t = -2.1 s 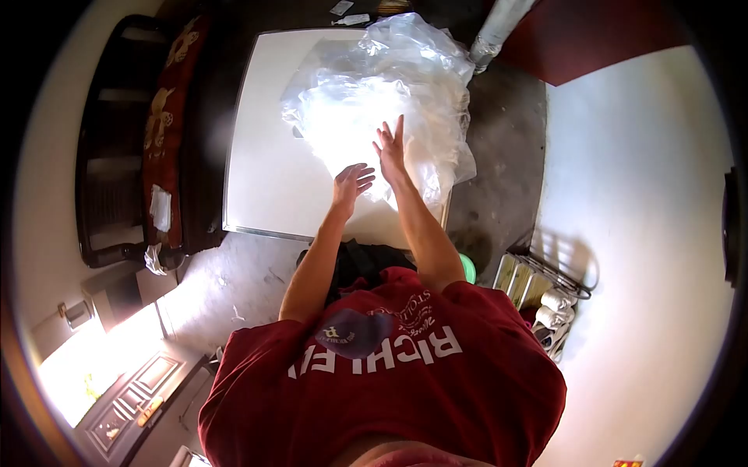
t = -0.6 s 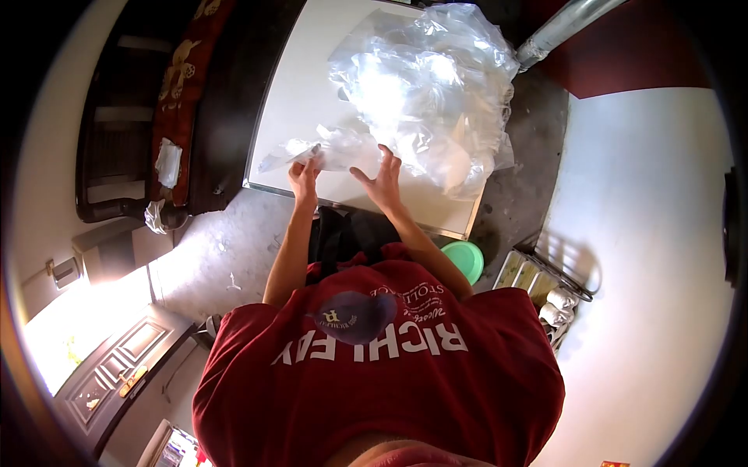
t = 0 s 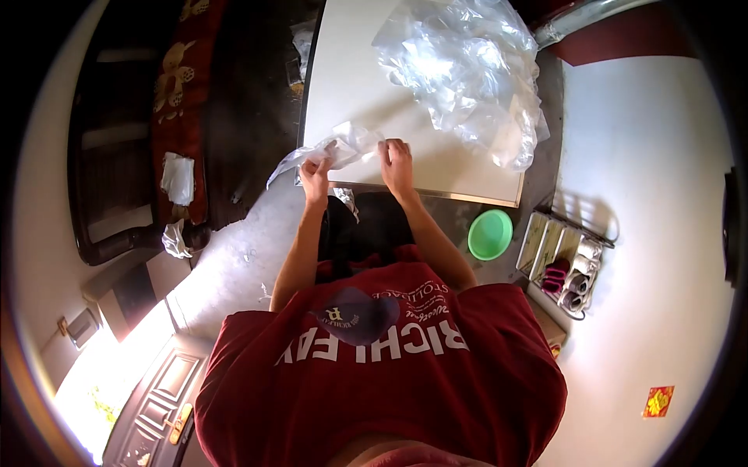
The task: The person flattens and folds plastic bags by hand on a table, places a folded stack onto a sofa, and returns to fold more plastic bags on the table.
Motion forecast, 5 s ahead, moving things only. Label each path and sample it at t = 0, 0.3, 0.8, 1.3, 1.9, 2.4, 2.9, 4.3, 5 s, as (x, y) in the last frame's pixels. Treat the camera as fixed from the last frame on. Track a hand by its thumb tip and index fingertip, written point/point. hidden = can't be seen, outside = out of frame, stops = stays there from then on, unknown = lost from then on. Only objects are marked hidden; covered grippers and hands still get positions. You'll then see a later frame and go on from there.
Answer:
clear plastic bag: (333, 149) (348, 141) (343, 153) (363, 163) (342, 137) (360, 158) (365, 150) (361, 149) (343, 146)
left hand: (327, 159)/(329, 159) (324, 165)/(326, 161) (341, 179)/(342, 179) (347, 185)/(349, 185) (285, 143)/(291, 137) (296, 186)/(304, 190) (310, 179)/(312, 177) (326, 139)/(316, 120) (393, 156)/(393, 136)
right hand: (379, 146)/(384, 146) (414, 153)/(401, 161) (393, 169)/(392, 182) (379, 184)/(381, 188) (412, 146)/(408, 152) (416, 172)/(405, 181) (412, 183)/(411, 184) (393, 150)/(402, 133) (417, 165)/(428, 150)

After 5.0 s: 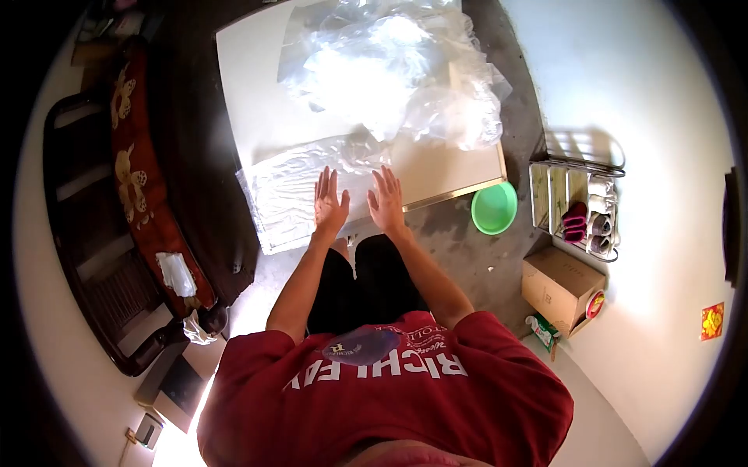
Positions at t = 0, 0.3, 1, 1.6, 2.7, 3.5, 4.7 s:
clear plastic bag: hidden hidden (442, 116) (382, 156) (304, 188) (314, 179) (303, 204)
left hand: (345, 192)/(335, 172) (397, 129)/(373, 107) (416, 140)/(413, 139) (323, 199)/(324, 194) (280, 198)/(277, 201) (340, 226)/(329, 220) (230, 223)/(227, 225)
right hand: (372, 192)/(376, 172) (416, 167)/(419, 157) (464, 129)/(446, 125) (424, 118)/(418, 120) (345, 181)/(357, 174) (356, 190)/(347, 192) (387, 179)/(375, 176)

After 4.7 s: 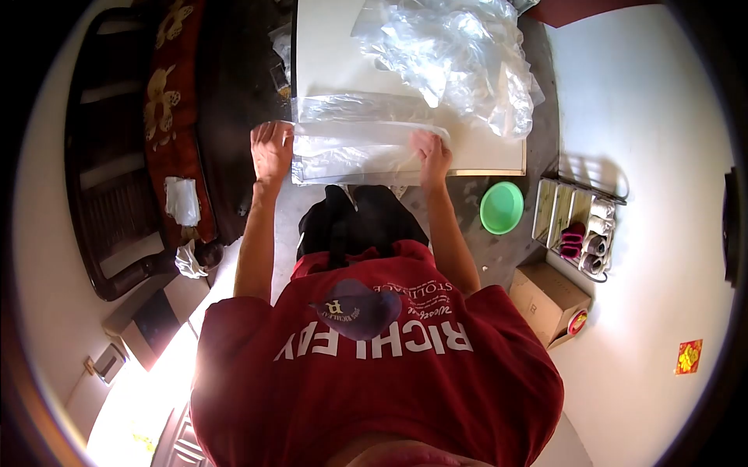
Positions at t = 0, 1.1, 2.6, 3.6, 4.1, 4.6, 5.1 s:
left hand: (289, 131)/(287, 130) (302, 175)/(304, 168) (298, 171)/(295, 177) (298, 174)/(291, 187) (355, 156)/(357, 135) (328, 130)/(319, 110) (301, 136)/(284, 124)
right hand: (436, 136)/(425, 132) (419, 184)/(418, 186) (420, 176)/(420, 180) (424, 170)/(428, 181) (372, 150)/(372, 130) (396, 130)/(400, 111) (383, 135)/(387, 116)

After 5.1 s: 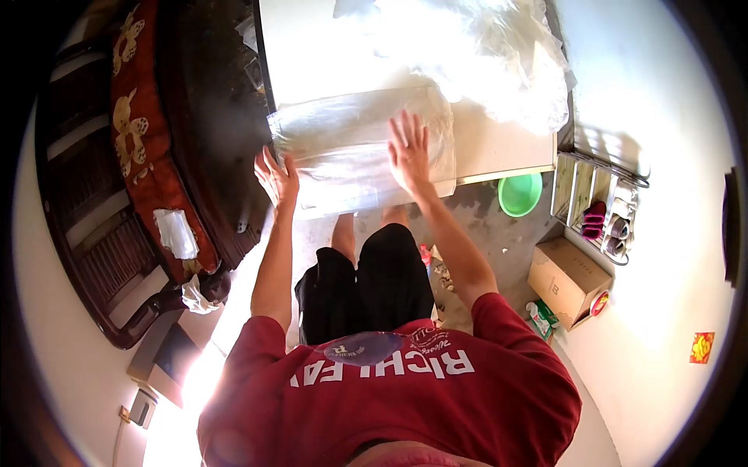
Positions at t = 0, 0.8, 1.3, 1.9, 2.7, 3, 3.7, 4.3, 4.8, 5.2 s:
clear plastic bag: hidden hidden hidden hidden hidden hidden (575, 102) (552, 100) (519, 101) (493, 83)
left hand: (288, 156)/(264, 146) (300, 193)/(292, 204) (327, 187)/(320, 173) (452, 147)/(448, 142) (485, 116)/(480, 117) (501, 110)/(487, 109) (523, 96)/(515, 103) (523, 99)/(514, 101) (498, 110)/(490, 122) (446, 94)/(450, 115)
right hand: (390, 143)/(393, 119) (381, 185)/(375, 159) (403, 198)/(410, 170) (494, 141)/(498, 133) (512, 114)/(515, 115) (517, 125)/(527, 133) (562, 135)/(569, 135) (543, 148)/(550, 147) (519, 118)/(497, 136) (525, 109)/(514, 119)

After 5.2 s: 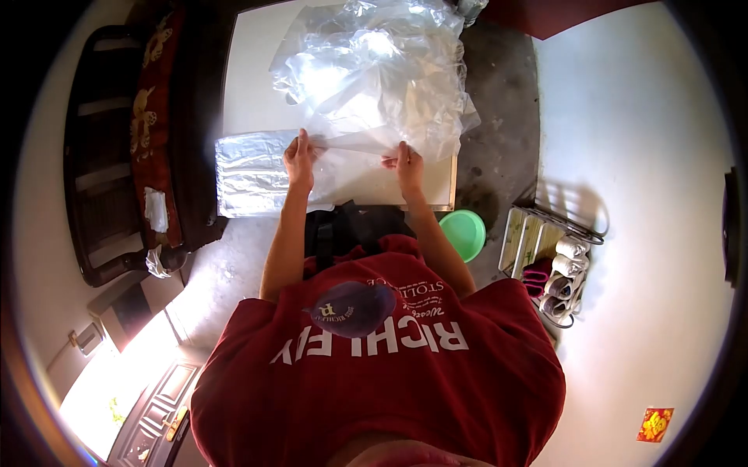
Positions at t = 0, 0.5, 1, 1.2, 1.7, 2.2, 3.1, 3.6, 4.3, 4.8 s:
clear plastic bag: (356, 123) (326, 126) (307, 151) (280, 159) (263, 170) (268, 173) (290, 174) (286, 170) (282, 151) (282, 151)
clear plastic bag: hidden hidden hidden hidden hidden hidden (326, 175) (324, 170) (345, 193) (380, 138)
left hand: (304, 132)/(309, 148) (247, 149)/(260, 143) (244, 162)/(253, 159) (219, 181)/(225, 172) (203, 200)/(207, 202) (214, 202)/(214, 205) (249, 196)/(250, 199) (254, 187)/(256, 187) (341, 186)/(337, 164) (384, 131)/(391, 113)
right hand: (396, 145)/(390, 155) (439, 106)/(428, 102) (338, 169)/(331, 184) (311, 180)/(320, 199) (295, 188)/(293, 189) (280, 205)/(281, 208) (312, 203)/(328, 198) (329, 192)/(335, 190) (380, 192)/(380, 183) (395, 154)/(399, 129)

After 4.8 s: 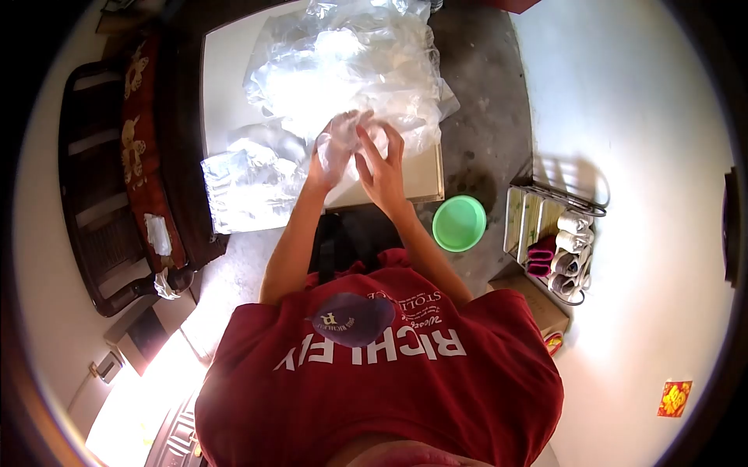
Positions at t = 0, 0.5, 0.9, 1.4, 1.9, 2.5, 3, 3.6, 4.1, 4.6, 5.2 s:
clear plastic bag: (264, 163) (264, 163) (264, 163) (264, 163) (264, 163) (272, 174) (277, 198) (268, 211) (259, 205) (235, 199) (253, 202)
clear plastic bag: (348, 140) (358, 114) (363, 101) (331, 109) hidden hidden hidden hidden hidden hidden hidden
left hand: (348, 133)/(357, 113) (336, 120)/(321, 102) (365, 111)/(368, 90) (290, 186)/(288, 177) (255, 212)/(258, 209) (255, 197)/(263, 195) (264, 230)/(265, 221) (243, 227)/(246, 220) (228, 219)/(233, 209) (211, 222)/(223, 214) (212, 226)/(219, 222)

